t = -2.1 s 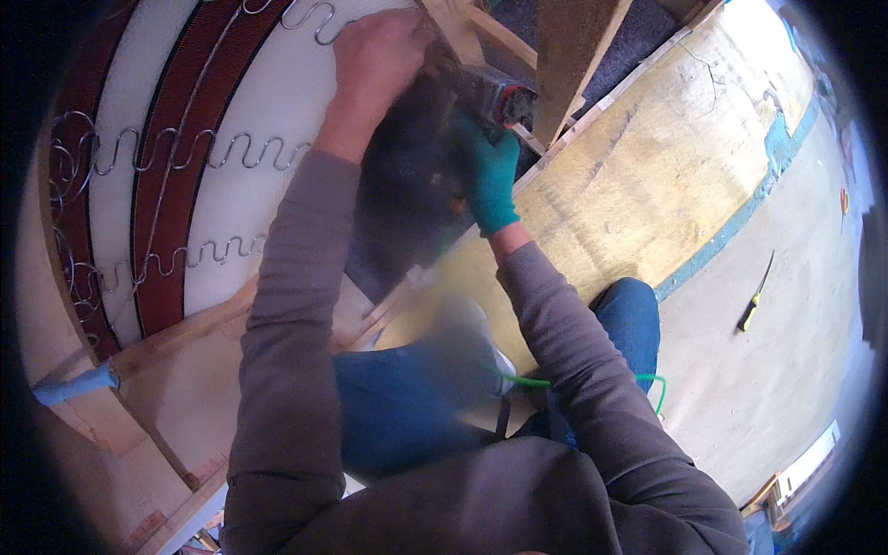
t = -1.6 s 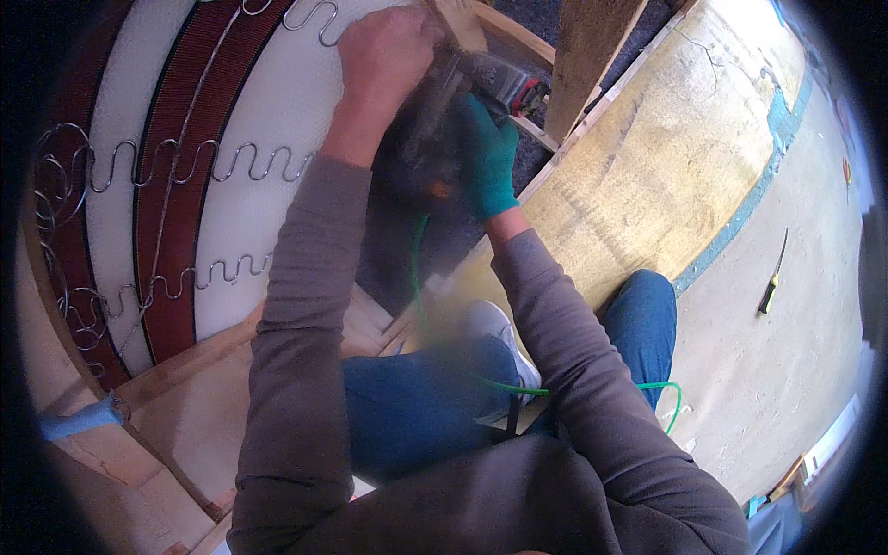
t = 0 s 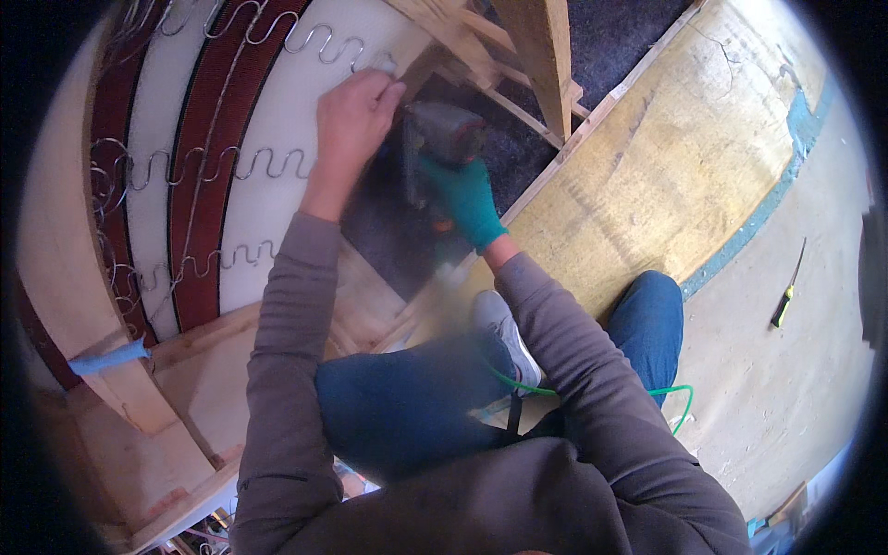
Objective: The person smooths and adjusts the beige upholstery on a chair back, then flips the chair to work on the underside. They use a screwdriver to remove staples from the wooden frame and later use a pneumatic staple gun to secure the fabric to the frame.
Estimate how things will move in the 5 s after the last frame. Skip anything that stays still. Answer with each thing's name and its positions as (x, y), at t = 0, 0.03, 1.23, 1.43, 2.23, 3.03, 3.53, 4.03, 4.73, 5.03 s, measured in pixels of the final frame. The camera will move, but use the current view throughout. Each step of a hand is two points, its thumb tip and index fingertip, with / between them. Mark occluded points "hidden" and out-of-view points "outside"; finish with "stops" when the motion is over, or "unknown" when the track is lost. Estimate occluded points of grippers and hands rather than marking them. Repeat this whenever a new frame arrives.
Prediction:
pneumatic staple gun: (441, 139) (444, 137) (705, 400) (703, 408) outside hidden hidden hidden hidden hidden
green air hose: (527, 388) (535, 392) (592, 483) (582, 505) (587, 506) hidden hidden hidden hidden hidden
left hand: (401, 87)/(385, 90) (401, 87)/(386, 90) (635, 373)/(659, 337) (635, 397)/(654, 363) outside unknown
right hand: (421, 164)/(421, 157) (425, 163)/(427, 158) (699, 408)/(697, 408) (696, 413)/(695, 413) outside unknown

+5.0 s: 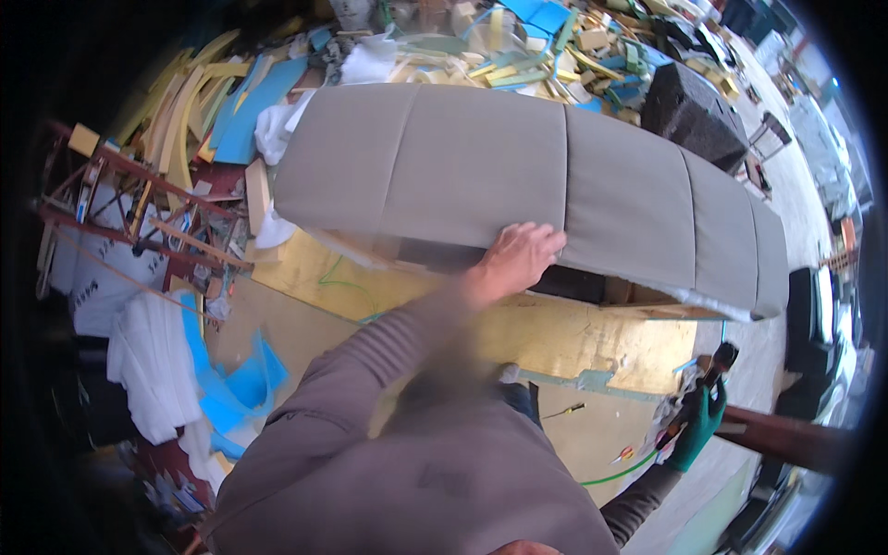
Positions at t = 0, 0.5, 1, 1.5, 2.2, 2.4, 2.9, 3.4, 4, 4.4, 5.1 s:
pneumatic staple gun: (710, 379) (626, 143) (595, 162) stops
beige upholstery cover: (566, 180) (562, 170) (562, 170) (545, 155) (556, 152) (552, 151) (558, 153) (525, 111) (567, 145) (579, 177) (572, 195)
green air hose: (617, 475) (647, 341) (554, 370) stops
left hand: (554, 262)/(550, 250) (420, 334)/(415, 332) (306, 238)/(299, 231) (312, 224)/(306, 213) (326, 221)/(319, 214) (319, 220)/(312, 216) (310, 206)/(308, 204) (307, 176)/(307, 174) (311, 180)/(319, 182) (315, 214)/(314, 199) (328, 241)/(316, 236)
right hand: (702, 389)/(715, 374) (641, 169)/(636, 142) (418, 220)/(396, 184) (335, 218)/(318, 198) (354, 212)/(342, 198) (335, 207)/(331, 198) (337, 192)/(328, 192) (336, 149)/(340, 152) (348, 161)/(355, 166) (341, 197)/(348, 196) (314, 233)/(313, 230)

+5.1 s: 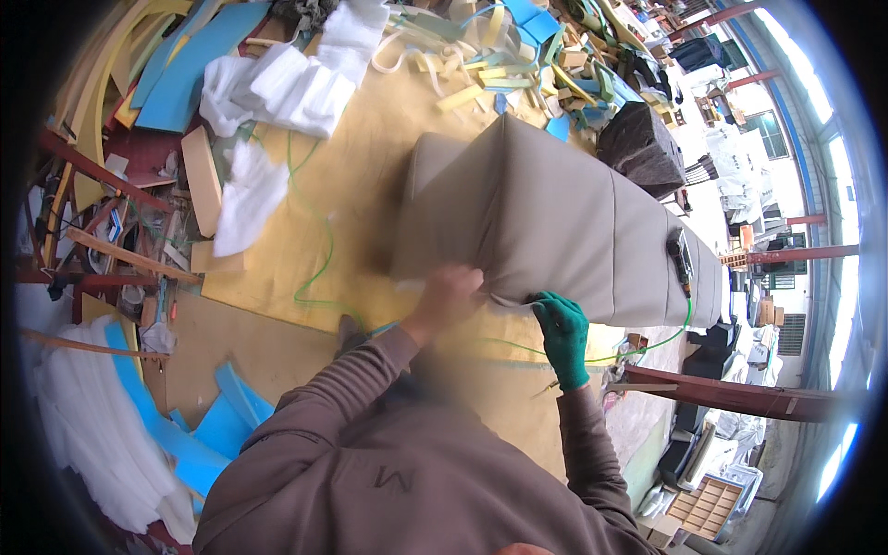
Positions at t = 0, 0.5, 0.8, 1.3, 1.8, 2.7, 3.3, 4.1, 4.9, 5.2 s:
beige upholstery cover: (604, 233) (606, 232) (609, 232) (593, 240) (596, 224) (535, 221) (561, 240) (595, 243) (576, 247) (585, 241)
left hand: (482, 292)/(470, 288) (483, 285)/(473, 278) (481, 275)/(472, 271) (484, 291)/(473, 287) (483, 290)/(480, 291) (495, 301)/(488, 304) (490, 291)/(487, 289) (482, 273)/(474, 272) (482, 283)/(474, 282) (477, 287)/(472, 283)
right hand: (541, 304)/(538, 301) (532, 300)/(527, 275) (536, 285)/(530, 276) (525, 309)/(523, 304) (532, 315)/(524, 300) (508, 115)/(510, 109) (468, 208)/(468, 193) (534, 290)/(524, 276) (526, 306)/(526, 304) (520, 307)/(523, 305)

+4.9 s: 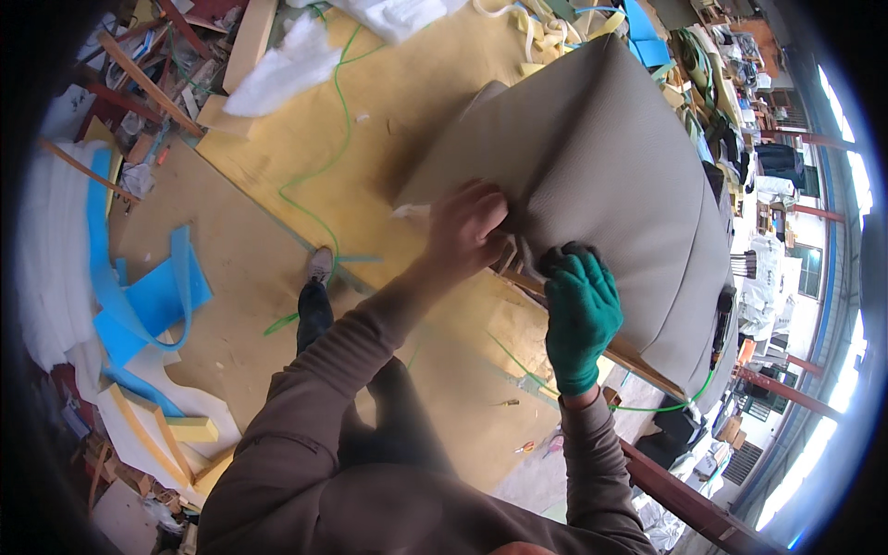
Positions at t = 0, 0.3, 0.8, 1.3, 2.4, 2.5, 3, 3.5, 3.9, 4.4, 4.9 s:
pneumatic staple gun: (723, 319) (723, 319) (723, 319) (723, 319) (723, 319) (723, 319) (723, 319) (720, 306) (741, 356) (492, 350) (493, 265)
beige upholstery cover: (652, 229) (662, 230) (676, 233) (678, 226) (698, 254) (697, 255) (695, 262) (681, 262) (680, 268) (673, 277) (661, 286)
green air hose: (541, 383) (541, 383) (541, 383) (541, 383) (541, 383) (541, 383) (541, 383) (580, 402) (619, 449) (402, 377) (372, 397)
left hand: (501, 227)/(491, 217) (491, 231)/(487, 220) (492, 239)/(484, 222) (504, 224)/(489, 225) (492, 188)/(518, 154) (489, 187)/(542, 162) (494, 203)/(552, 170) (479, 191)/(530, 157) (481, 191)/(533, 156) (508, 197)/(555, 163) (510, 192)/(562, 163)
right hand: (550, 282)/(554, 277) (541, 280)/(547, 278) (534, 281)/(538, 274) (529, 287)/(539, 283) (525, 303)/(535, 270) (524, 309)/(533, 275) (705, 321)/(716, 316) (701, 315)/(707, 306) (713, 368)/(715, 354) (455, 357)/(450, 359) (448, 269)/(497, 249)

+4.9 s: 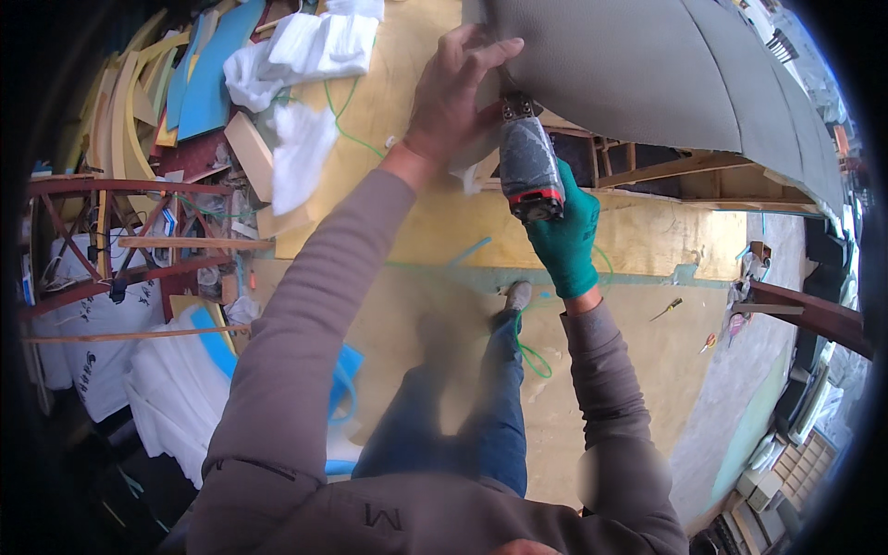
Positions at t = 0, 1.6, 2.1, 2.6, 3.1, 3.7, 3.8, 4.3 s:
pneumatic staple gun: (530, 164) (572, 229) (597, 436) (660, 409) (701, 389) (776, 346) (779, 338) (850, 220)
beige upholstery cover: (694, 83) (718, 102) (648, 50) (648, 50) (648, 50) (818, 156) (822, 160) (826, 160)
green air hose: (534, 361) (534, 341) (574, 400) hidden hidden (709, 404) (740, 382) (844, 265)
left hand: (513, 102)/(517, 45) (509, 110)/(499, 42) (545, 116)/(565, 51) (691, 108)/(705, 79) (814, 182)/(817, 175) (820, 199)/(823, 196) (821, 198)/(822, 194) (826, 190)/(822, 187)
right hand: (511, 197)/(538, 153) (557, 241)/(569, 218) (574, 437)/(576, 436) (638, 409)/(636, 408) (684, 394)/(682, 394) (760, 351)/(761, 345) (764, 345)/(765, 337) (841, 222)/(843, 211)

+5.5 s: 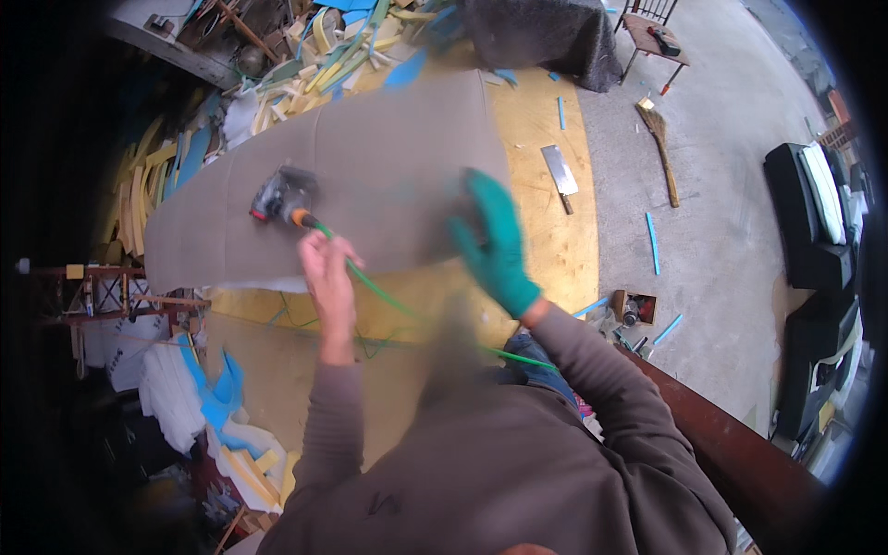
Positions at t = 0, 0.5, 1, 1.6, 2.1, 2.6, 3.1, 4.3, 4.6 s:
green air hose: (409, 312) (462, 302) (462, 302) (462, 302) (462, 302) (462, 302) (433, 327) (376, 346) (376, 346)
left hand: (336, 240)/(331, 236) (381, 268)/(363, 243) (429, 239)/(428, 236) (460, 215)/(450, 216) (478, 219)/(464, 219) (485, 220)/(471, 222) (481, 218)/(459, 220) (474, 204)/(453, 207) (484, 225)/(466, 226)
right hand: (446, 230)/(465, 183) (487, 260)/(500, 222) (489, 259)/(504, 214) (492, 248)/(498, 223) (500, 252)/(508, 227) (497, 255)/(513, 226) (462, 359)/(467, 340) (479, 246)/(501, 233) (489, 240)/(502, 237)

